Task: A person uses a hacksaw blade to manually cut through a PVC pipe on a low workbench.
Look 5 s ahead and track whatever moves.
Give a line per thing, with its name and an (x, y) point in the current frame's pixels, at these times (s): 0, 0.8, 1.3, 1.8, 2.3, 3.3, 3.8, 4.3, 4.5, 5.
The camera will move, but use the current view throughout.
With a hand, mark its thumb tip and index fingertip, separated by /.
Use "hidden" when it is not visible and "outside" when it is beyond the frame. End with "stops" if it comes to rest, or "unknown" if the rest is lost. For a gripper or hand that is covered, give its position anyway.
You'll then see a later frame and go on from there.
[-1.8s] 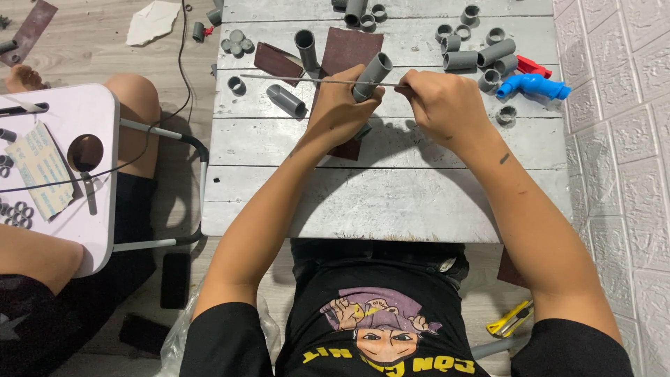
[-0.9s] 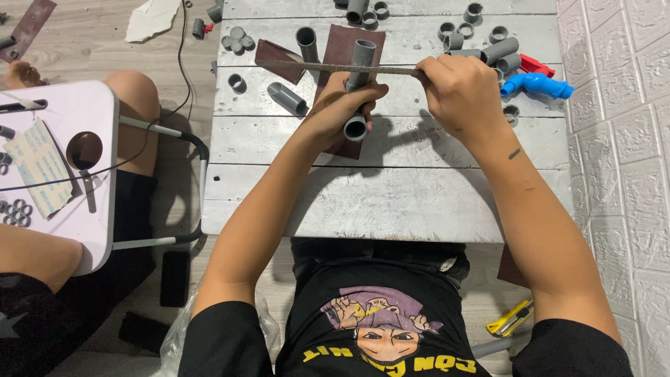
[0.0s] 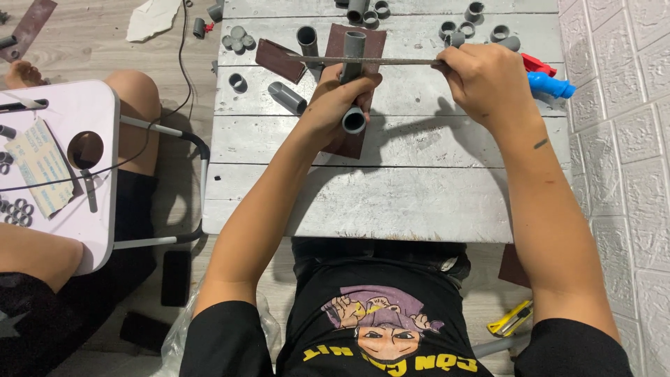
long gray PVC pipe: (353, 76) (345, 72) (346, 73) (343, 72) (340, 69) (337, 80) (346, 82) (353, 92) (352, 93) (366, 102)
hacksaw blade with black taped grip: (372, 61) (387, 55) (392, 54) (392, 52) (390, 62) (390, 78) (381, 86) (328, 112) (325, 112) (306, 131)
left hand: (378, 83)/(368, 95) (377, 74)/(362, 87) (383, 70)/(364, 86) (377, 67)/(359, 94) (380, 73)/(354, 83) (384, 86)/(338, 92) (389, 97)/(360, 90) (384, 81)/(353, 102) (380, 78)/(354, 103) (388, 86)/(368, 104)
right hand: (442, 61)/(448, 67) (476, 36)/(462, 43) (480, 33)/(467, 37) (493, 41)/(473, 35) (491, 45)/(470, 39) (452, 70)/(455, 35) (439, 79)/(443, 41) (393, 104)/(395, 64) (392, 105)/(392, 65) (376, 121)/(374, 82)

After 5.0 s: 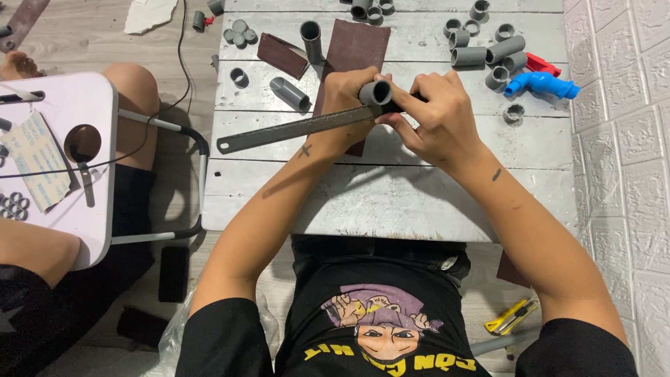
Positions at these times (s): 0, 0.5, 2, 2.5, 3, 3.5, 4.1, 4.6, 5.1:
long gray PVC pipe: (371, 97) (376, 89) (295, 62) (308, 63) (348, 79) (359, 83) (371, 89) (328, 69) (321, 64)
hacksaw blade with black taped grip: (309, 126) (308, 123) (452, 1) (400, 46) (326, 99) (320, 106) (306, 117) (366, 68) (370, 76)
left hand: (393, 82)/(372, 100) (409, 104)/(393, 93) (327, 40)/(311, 73) (343, 50)/(327, 76) (379, 71)/(355, 97) (383, 81)/(358, 100) (404, 94)/(374, 105) (356, 59)/(345, 78) (351, 56)/(339, 77)
right hand: (380, 116)/(379, 78) (388, 110)/(386, 71) (527, 10)/outside (477, 52)/(480, 8) (398, 96)/(397, 54) (388, 103)/(386, 60) (381, 107)/(385, 81) (434, 61)/(439, 28) (436, 71)/(441, 30)

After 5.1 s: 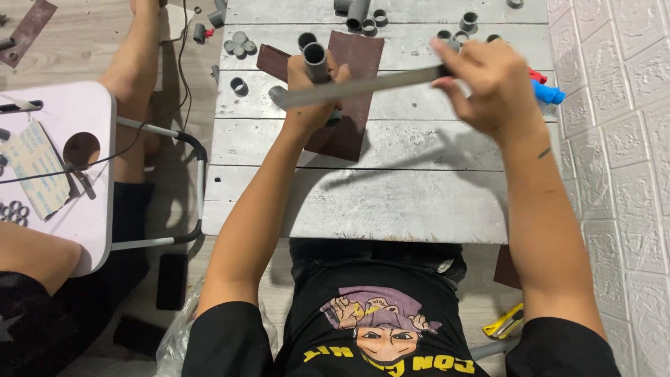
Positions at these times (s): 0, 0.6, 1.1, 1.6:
long gray PVC pipe: (319, 73) (356, 85) (358, 89) (360, 91)
hacksaw blade with black taped grip: (366, 85) (308, 107) (309, 114) (307, 113)
left hand: (348, 66)/(336, 86) (377, 86)/(354, 103) (393, 99)/(356, 107) (379, 96)/(354, 104)
right hand: (429, 80)/(433, 42) (377, 109)/(377, 72) stops

